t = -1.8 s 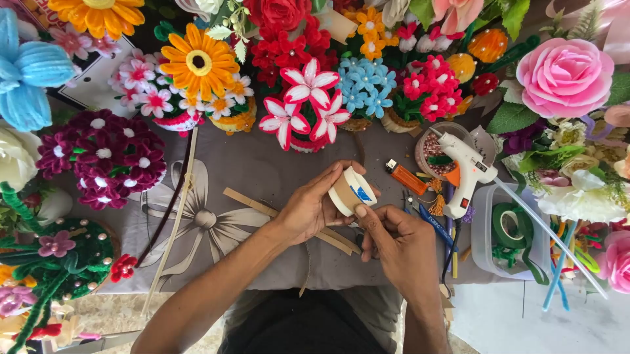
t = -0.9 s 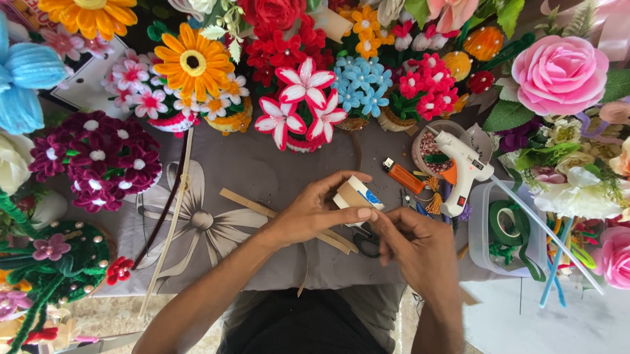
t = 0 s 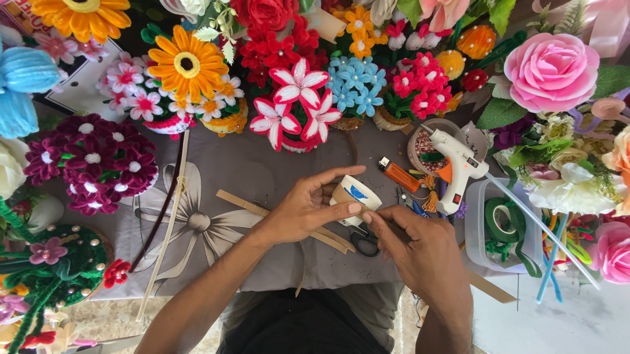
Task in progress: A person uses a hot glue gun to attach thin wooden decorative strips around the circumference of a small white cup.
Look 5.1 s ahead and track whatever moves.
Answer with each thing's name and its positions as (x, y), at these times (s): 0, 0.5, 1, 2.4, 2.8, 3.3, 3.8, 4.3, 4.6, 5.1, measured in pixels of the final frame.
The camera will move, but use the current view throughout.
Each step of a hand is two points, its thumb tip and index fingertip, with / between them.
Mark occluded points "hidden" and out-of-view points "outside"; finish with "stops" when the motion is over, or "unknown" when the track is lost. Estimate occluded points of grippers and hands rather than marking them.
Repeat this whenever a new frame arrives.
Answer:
small white paper cup: (355, 199) (349, 185) (330, 192) (279, 207) (284, 207) (288, 200) (288, 185) (289, 176) stops
long wide tan strip: (479, 282) (440, 226) (464, 207) (109, 220) (115, 218) (107, 220) (112, 207) (117, 216) (134, 233) (171, 257)
white hot glue gun: (458, 160) (458, 160) hidden (456, 161) (461, 160) (460, 185) (385, 226) (323, 223) (322, 217) (319, 214)
left hand: (356, 208)/(366, 171) (343, 183)/(354, 161) (319, 182)/(342, 167) (251, 206)/(306, 188) (254, 205)/(294, 192) (260, 198)/(305, 179) (262, 193)/(291, 175) (264, 181)/(283, 167) stops
right hand: (369, 223)/(371, 226) (469, 259)/(492, 225) (490, 240)/(492, 181) (439, 185)/(457, 187) (448, 181)/(450, 190) (439, 208)/(447, 212) (369, 243)/(368, 224) (318, 240)/(329, 232) (319, 232)/(335, 227) (316, 228)/(336, 224)

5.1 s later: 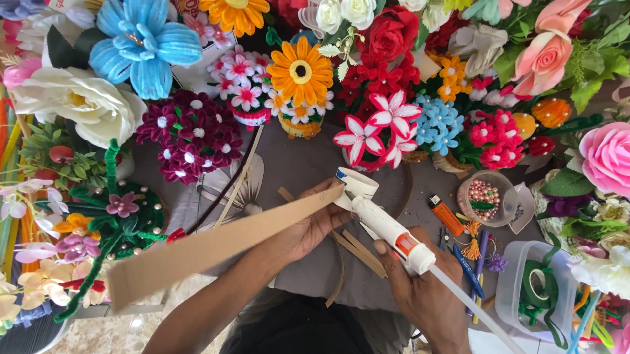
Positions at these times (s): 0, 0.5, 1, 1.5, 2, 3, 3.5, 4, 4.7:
long wide tan strip: (231, 239) (232, 241) (233, 244) (226, 242) (215, 231) (195, 224) (194, 215) (188, 192) (188, 167)
white hot glue gun: (392, 235) (391, 232) (393, 235) (397, 236) (401, 236) (407, 237) (409, 238) (413, 241) (415, 242)
right hand: (380, 246)/(397, 248) (378, 245)/(392, 241) (380, 245)/(394, 245) (383, 247)/(400, 248) (387, 248)/(404, 250) (399, 254)/(413, 238) (397, 252)/(411, 244) (401, 255)/(412, 242) (408, 258)/(411, 245)

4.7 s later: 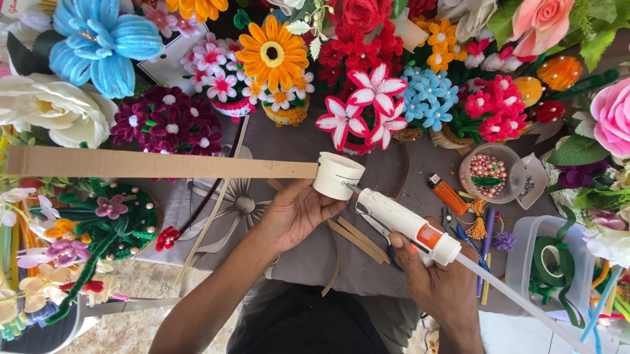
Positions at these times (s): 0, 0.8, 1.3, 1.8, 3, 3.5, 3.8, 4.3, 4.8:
long wide tan strip: (167, 165) (180, 145) (190, 143) (198, 140) (209, 139) (210, 139) (210, 137) stops
white hot glue gun: (408, 227) (411, 228) (415, 227) (414, 228) (417, 233) (415, 233) (421, 233) (420, 232) (418, 229)
left hand: (313, 176)/(334, 166) (310, 173)/(341, 167) (307, 173)/(339, 168) (305, 174)/(344, 166) (314, 175)/(349, 172) (314, 178)/(341, 172) (313, 176)/(348, 171) (314, 173)/(353, 168) (314, 174)/(355, 168)
right hand: (400, 244)/(404, 230) (405, 245)/(403, 232) (409, 244)/(406, 230) (406, 245)/(411, 228) (405, 247)/(409, 239) (401, 248)/(407, 242) (413, 247)/(411, 235) (415, 247)/(413, 236) (408, 245)/(416, 228)

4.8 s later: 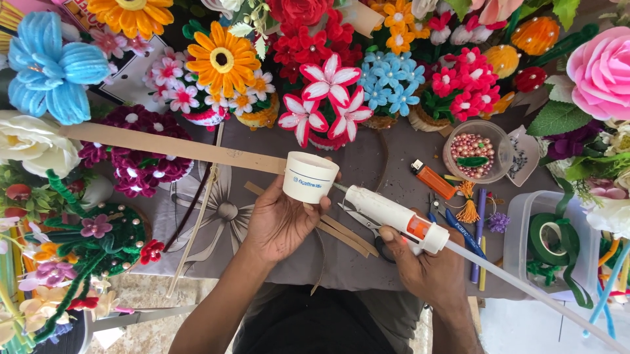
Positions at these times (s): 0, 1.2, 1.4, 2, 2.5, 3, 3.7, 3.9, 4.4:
small white paper cup: (310, 177) (309, 178) (314, 183) (341, 196) (300, 197) (284, 172) (298, 181) (307, 184) (316, 187)
long wide tan strip: (176, 148) (173, 145) (181, 145) (192, 147) (151, 169) (133, 148) (143, 151) (139, 149) (133, 163)
white hot glue gun: (396, 219) (433, 224) (469, 221) (493, 200) (504, 180) (506, 176) (501, 175) stops
left hand: (283, 175)/(328, 163) (280, 174)/(320, 165) (285, 178)/(327, 168) (311, 190)/(350, 181) (268, 191)/(315, 172) (250, 168)/(288, 155) (264, 178)/(303, 168) (277, 181)/(311, 170) (287, 184)/(305, 175)
right hand: (385, 237)/(395, 219) (430, 240)/(412, 227) (466, 232)/(447, 224) (475, 202)/(482, 250) (483, 184)/(480, 216) (489, 180)/(471, 206) (486, 183)/(499, 231) (489, 187)/(508, 236) (509, 195)/(537, 207)

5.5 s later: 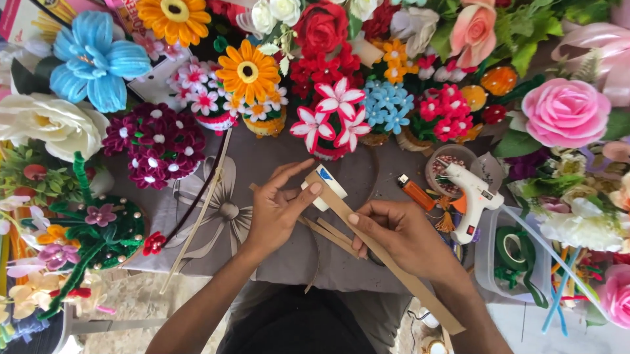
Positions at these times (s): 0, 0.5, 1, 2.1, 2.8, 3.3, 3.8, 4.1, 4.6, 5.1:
small white paper cup: (326, 188) (328, 193) (349, 213) (363, 210) (362, 212) (361, 212) (356, 209) (355, 208) (357, 205) (363, 204)
long wide tan strip: (389, 258) (391, 266) (464, 260) (434, 126) (429, 131) (421, 135) (403, 158) (401, 130) (395, 149) (404, 158)
left hand: (319, 185)/(312, 159) (320, 193)/(321, 169) (342, 235)/(343, 188) (358, 201)/(365, 202) (358, 199)/(363, 206) (356, 199)/(358, 211) (356, 193)/(357, 208) (353, 190)/(353, 206) (354, 187)/(354, 204) (357, 186)/(358, 204)
right hand: (351, 217)/(346, 232) (351, 220)/(345, 196) (384, 193)/(372, 193) (378, 184)/(372, 186) (378, 190)/(376, 189) (378, 192)/(372, 194) (378, 191)/(368, 193) (362, 227)/(368, 187) (355, 228)/(368, 184) (362, 226)/(374, 185)

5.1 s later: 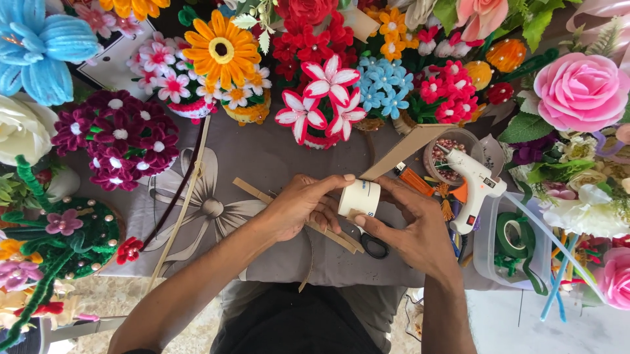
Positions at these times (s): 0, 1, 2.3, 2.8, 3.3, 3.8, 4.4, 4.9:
small white paper cup: (359, 201) (358, 202) (349, 199) (346, 198) (348, 199) (348, 199) (346, 193) (346, 193)
long wide tan strip: (404, 149) (402, 139) (405, 191) (389, 202) (390, 192) (398, 184) (388, 141) (387, 149)
left hand: (353, 181)/(353, 199) (352, 226)/(361, 176) (350, 214)/(353, 175) (350, 210)/(350, 175) (352, 209)/(351, 175) (351, 209)/(351, 175) (352, 204)/(351, 170) (351, 205)/(347, 171)
right hand: (359, 225)/(371, 180) (359, 218)/(362, 178) (366, 191)/(365, 180) (365, 194)/(357, 183) (364, 190)/(355, 185) (367, 190)/(361, 185) (364, 180)/(360, 180) (361, 180)/(360, 181)

